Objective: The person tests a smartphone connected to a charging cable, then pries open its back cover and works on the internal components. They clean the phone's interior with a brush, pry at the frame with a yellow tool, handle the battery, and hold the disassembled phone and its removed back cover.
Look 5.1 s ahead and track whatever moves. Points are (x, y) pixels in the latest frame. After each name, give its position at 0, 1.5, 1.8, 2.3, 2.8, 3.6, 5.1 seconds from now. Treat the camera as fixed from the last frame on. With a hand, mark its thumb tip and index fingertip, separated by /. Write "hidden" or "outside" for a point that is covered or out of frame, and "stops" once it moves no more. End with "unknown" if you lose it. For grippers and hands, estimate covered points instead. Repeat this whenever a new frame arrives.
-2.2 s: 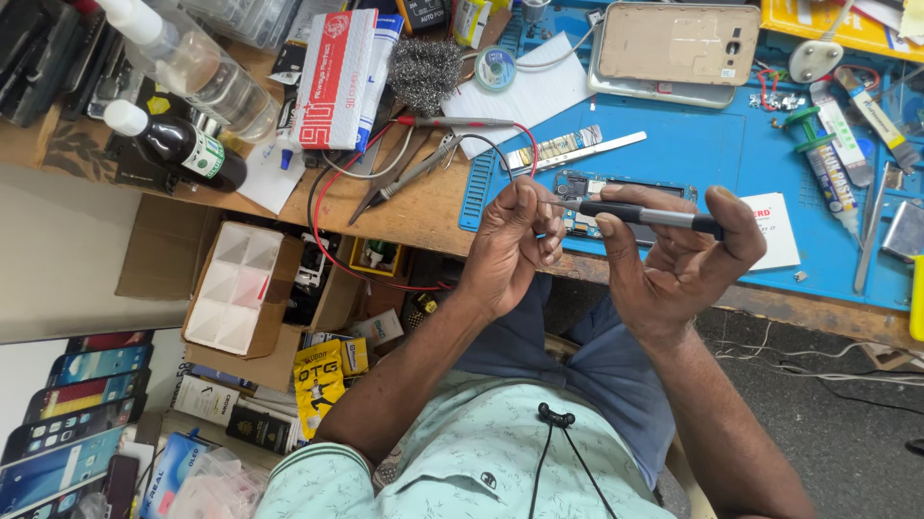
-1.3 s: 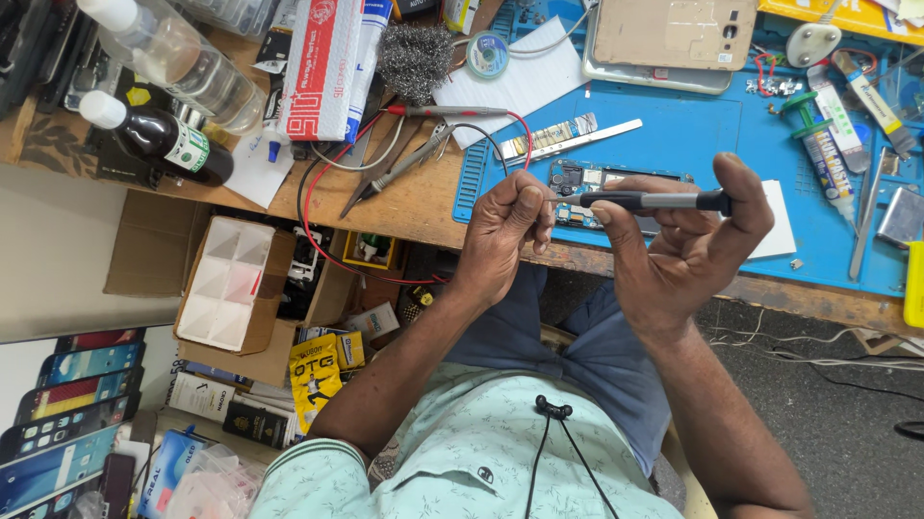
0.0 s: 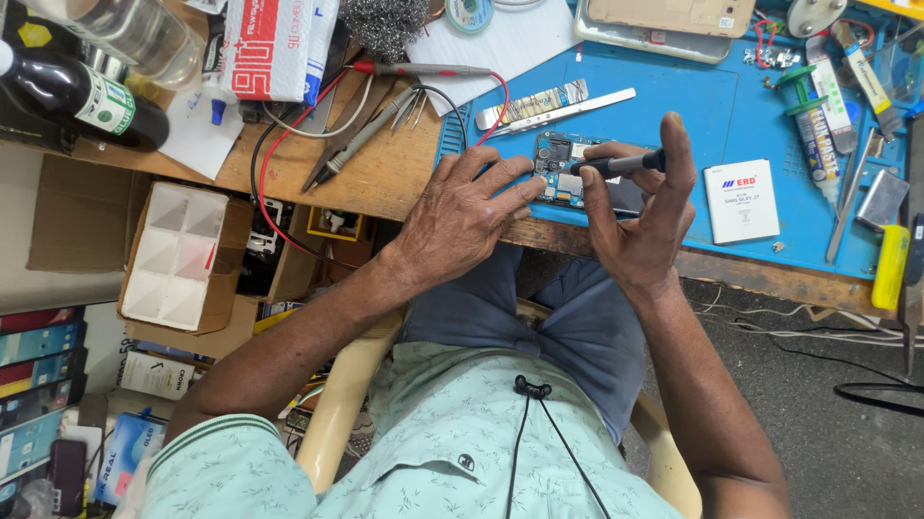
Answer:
black and silver precision screwdriver: (624, 164) (574, 132) (587, 132) (592, 131) (591, 130) hidden (863, 209)
gold smartphone without back cover: (598, 173) (594, 181) (595, 179) (602, 176) (599, 185) (632, 195) (632, 186)
white ERD phone battery: (741, 200) (741, 200) (741, 200) (741, 200) (741, 200) (741, 200) (657, 186)
left hand: (517, 215)/(538, 183) (511, 218)/(539, 186) (518, 216)/(540, 186) (517, 214)/(544, 184) (521, 220)/(543, 189) (577, 220)/(599, 142) (570, 230)/(594, 195)
right hand: (592, 171)/(674, 125) (558, 148)/(580, 82) (565, 142)/(592, 74) (565, 151)/(594, 86) (567, 157)/(596, 87) (783, 227)/(828, 197) (685, 181)/(678, 161)

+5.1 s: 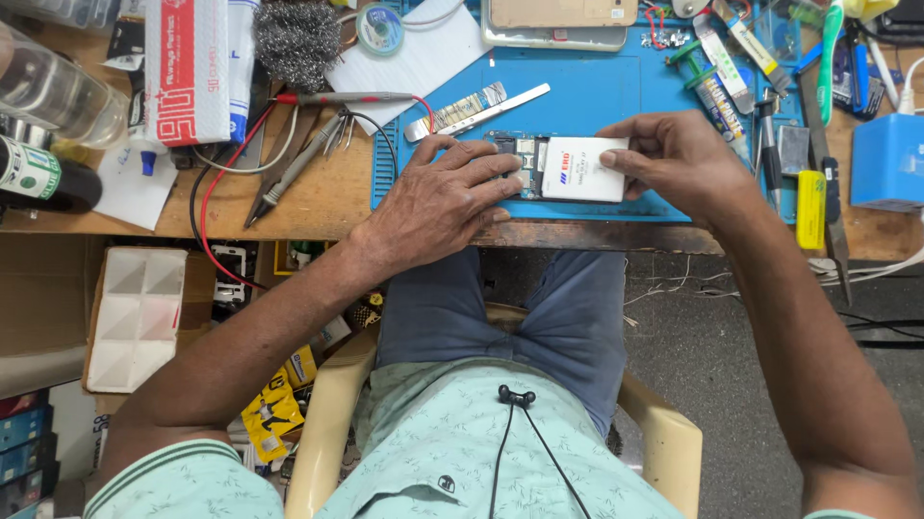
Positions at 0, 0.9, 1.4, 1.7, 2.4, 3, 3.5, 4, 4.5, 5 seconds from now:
gold smartphone without back cover: (546, 167) (558, 169) (559, 165) (560, 167) (624, 160) (590, 254) (690, 359) (793, 86) (679, 217) (571, 106)
white charging cable: (888, 268) (888, 268) (888, 268) (888, 268) (876, 285) (868, 297) (902, 394) (760, 329) (919, 423) (921, 395)
left hand: (504, 220)/(519, 183) (504, 233)/(521, 183) (522, 208)/(540, 140) (521, 203)/(541, 138) (603, 236)/(614, 211) (591, 304)/(599, 276) (677, 382)/(698, 362) (752, 172)/(781, 142) (664, 252)/(689, 224) (558, 133)/(559, 143)
right hand: (603, 159)/(596, 142) (574, 158)/(604, 139) (555, 250)/(575, 171) (572, 232)/(583, 171) (670, 236)/(687, 203) (853, 295)/(860, 297) (746, 364)/(728, 360) (794, 463)/(768, 441) outside unknown

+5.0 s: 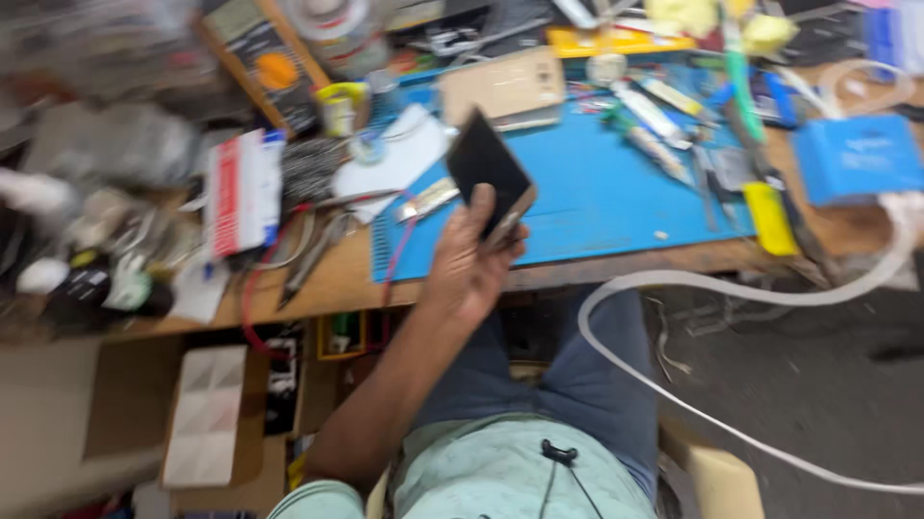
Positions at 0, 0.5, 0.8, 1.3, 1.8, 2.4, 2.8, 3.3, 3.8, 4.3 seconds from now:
gold smartphone without back cover: (489, 173) (468, 189) (472, 191) (472, 189) (468, 187) (563, 201) (601, 234) (672, 301) (710, 378) (692, 425)
white charging cable: (871, 370) (785, 303) (791, 299) (791, 298) (792, 294) (612, 309) (662, 334) (664, 469) outside outside
left hand: (482, 194)/(490, 202) (467, 198)/(482, 201) (473, 199)/(485, 203) (480, 202)/(477, 204) (490, 214)/(472, 213) (555, 233)/(553, 226) (583, 265)/(563, 273) (645, 333)/(642, 333) (691, 414)/(671, 418) (679, 463)/(685, 447)

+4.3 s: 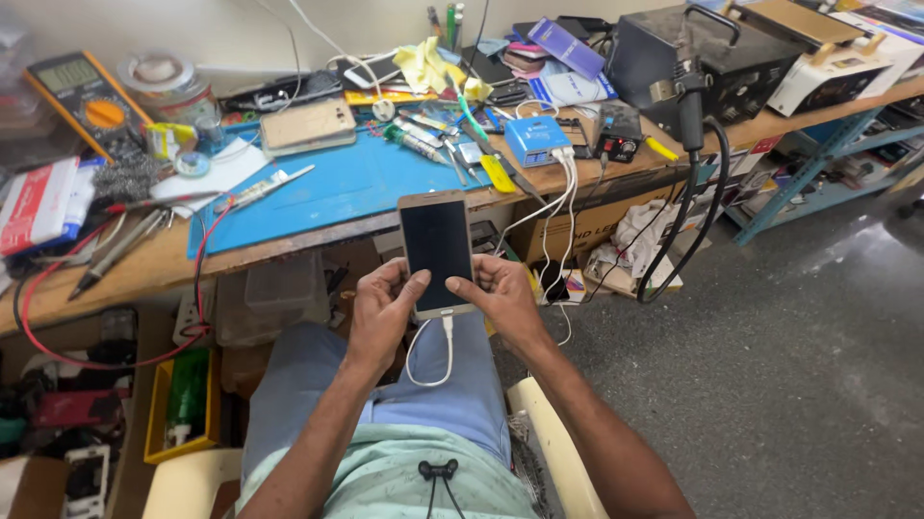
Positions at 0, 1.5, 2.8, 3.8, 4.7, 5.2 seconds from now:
gold smartphone without back cover: (437, 254) (529, 203) (454, 249) (419, 249) (397, 248) (417, 252)
white charging cable: (422, 379) (466, 353) (510, 350) (487, 347) (471, 352) (481, 345)
left hand: (428, 275)/(435, 269) (485, 295)/(484, 297) (422, 239)/(477, 226) (377, 235)/(451, 220) (352, 237)/(426, 215) (370, 241)/(446, 224)
right hand: (451, 285)/(449, 272) (535, 232)/(531, 223) (464, 271)/(460, 271) (512, 233)/(491, 246) (479, 253)/(466, 267) (474, 259)/(455, 255)

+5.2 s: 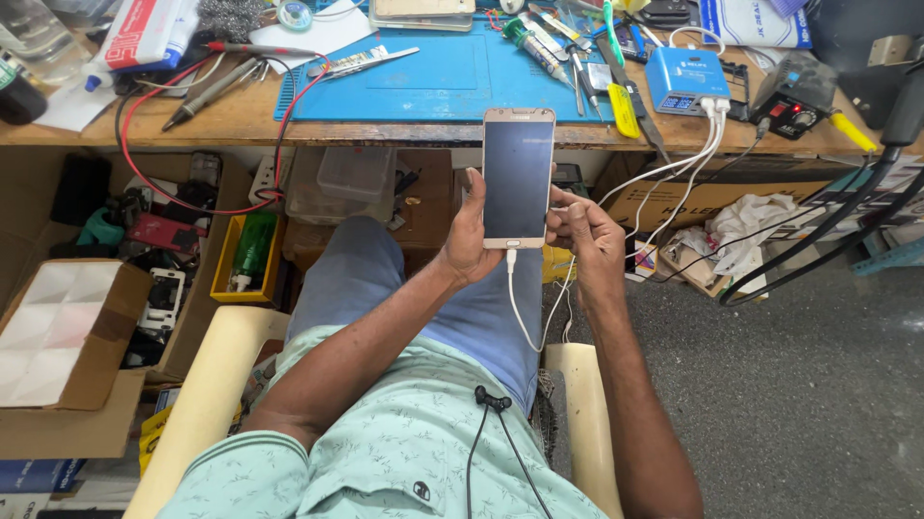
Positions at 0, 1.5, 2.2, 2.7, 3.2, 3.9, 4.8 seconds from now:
gold smartphone without back cover: (517, 177) (543, 187) (523, 203) (509, 207) (511, 208) (531, 225) (514, 228)
white charging cable: (556, 303) (557, 301) (550, 303) (549, 315) (546, 313) (630, 206) (626, 181)
left hand: (469, 150)/(559, 154) (545, 188)/(549, 181) (539, 158)/(543, 145) (537, 169)/(536, 157) (528, 152)/(530, 137) (471, 230)/(490, 220) (496, 233)/(498, 201)
right hand: (573, 204)/(551, 193) (549, 220)/(549, 208) (529, 234)/(532, 219) (519, 240)/(527, 228) (520, 238)/(526, 224) (568, 227)/(562, 223) (546, 232)/(549, 226)

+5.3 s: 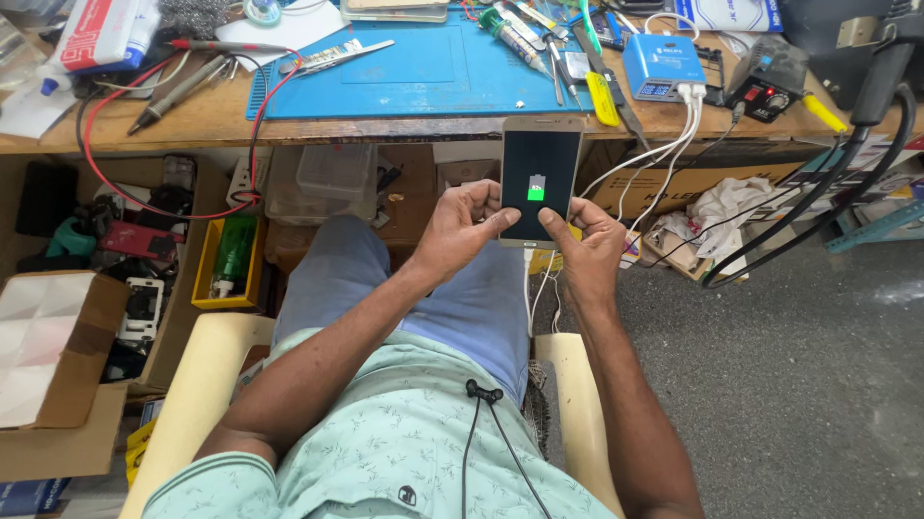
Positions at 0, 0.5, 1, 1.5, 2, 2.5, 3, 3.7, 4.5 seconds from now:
gold smartphone without back cover: (539, 183) (504, 171) (487, 138) (343, 2) (494, 142) (377, 65) (375, 58) (358, 35) (392, 44)
white ERD phone battery: hidden hidden hidden hidden hidden (379, 74) (377, 68) outside outside
white charging cable: (541, 288) (549, 299) (597, 190) (558, 280) (651, 146) stops
left hand: (527, 210)/(526, 203) (521, 199)/(522, 191) (501, 171)/(501, 166) (382, 82)/(371, 84) (479, 173)/(472, 137) (329, 55)/(405, 55) (330, 46)/(403, 51) (314, 19)/(377, 20) (277, 34)/(277, 18)
right hand: (541, 214)/(545, 202) (545, 210)/(564, 189) (530, 212)/(527, 205) (557, 233)/(559, 229) (499, 146)/(506, 116) (406, 94)/(392, 75) (404, 106)/(386, 84) (473, 1)/outside (414, 81)/(428, 20)

